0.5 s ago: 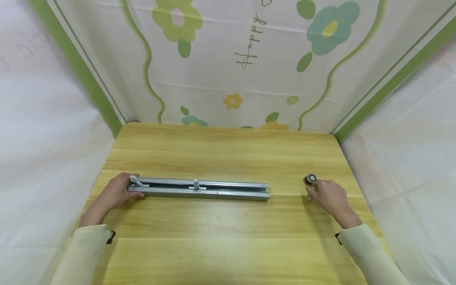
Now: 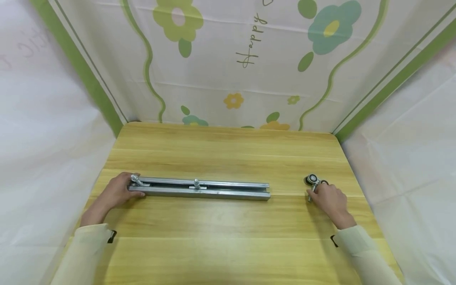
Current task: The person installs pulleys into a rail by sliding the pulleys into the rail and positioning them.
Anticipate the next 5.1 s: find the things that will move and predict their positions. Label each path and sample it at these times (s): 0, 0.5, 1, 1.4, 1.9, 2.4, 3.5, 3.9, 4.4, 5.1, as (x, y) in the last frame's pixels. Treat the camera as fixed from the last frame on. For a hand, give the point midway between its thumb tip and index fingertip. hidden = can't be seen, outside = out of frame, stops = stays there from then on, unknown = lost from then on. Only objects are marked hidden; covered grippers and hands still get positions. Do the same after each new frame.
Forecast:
metal four-wheel pulley with bolt: (315, 184) (314, 184) (316, 182) (316, 179) (312, 176) (311, 177) (310, 177) (310, 177) (308, 181) (291, 188)
right hand: (315, 197) (315, 196) (324, 195) (329, 190) (325, 179) (319, 172) (315, 176) (315, 176) (312, 181) (295, 187)

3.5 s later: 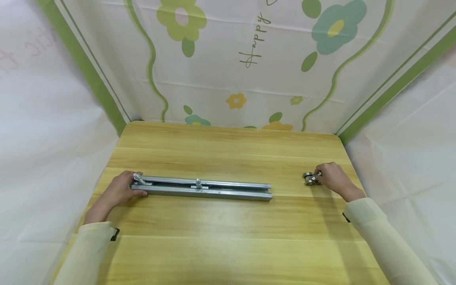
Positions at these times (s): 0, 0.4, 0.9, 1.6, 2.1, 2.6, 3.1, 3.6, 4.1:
metal four-wheel pulley with bolt: (313, 178) (313, 178) (310, 182) (293, 188) (284, 191) (278, 192) (275, 193) (270, 191) (265, 190)
right hand: (317, 177) (317, 177) (314, 182) (297, 188) (288, 190) (280, 192) (277, 192) (272, 192) (267, 192)

